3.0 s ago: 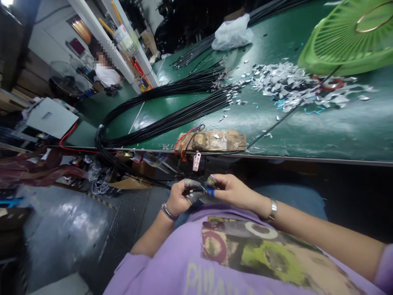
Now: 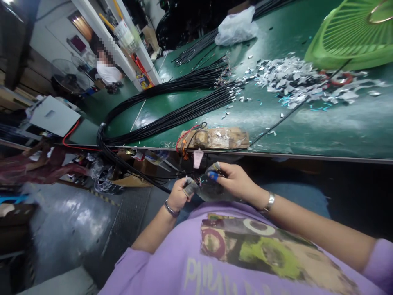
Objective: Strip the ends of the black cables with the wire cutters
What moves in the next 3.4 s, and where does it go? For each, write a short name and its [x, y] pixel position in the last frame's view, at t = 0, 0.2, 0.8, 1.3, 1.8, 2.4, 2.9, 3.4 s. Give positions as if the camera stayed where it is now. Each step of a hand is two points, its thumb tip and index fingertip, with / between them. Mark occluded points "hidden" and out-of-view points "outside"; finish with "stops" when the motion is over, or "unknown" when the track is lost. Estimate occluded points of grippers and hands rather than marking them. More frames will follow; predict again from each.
small wire cutters: [212, 174] [208, 178] [206, 185] [206, 188] [205, 183] [204, 184] [211, 180] [208, 188]
left hand: [198, 185]/[194, 191] [195, 186]/[192, 191] [201, 187]/[195, 191] [200, 186]/[196, 191] [192, 186]/[192, 191] [195, 187]/[192, 192] [186, 186]/[186, 191] [199, 193]/[194, 198]
right hand: [208, 175]/[211, 179] [201, 183]/[207, 184] [213, 189]/[211, 190] [213, 191]/[211, 194] [197, 187]/[203, 188] [196, 192]/[201, 189] [205, 185]/[207, 184] [207, 197]/[211, 196]

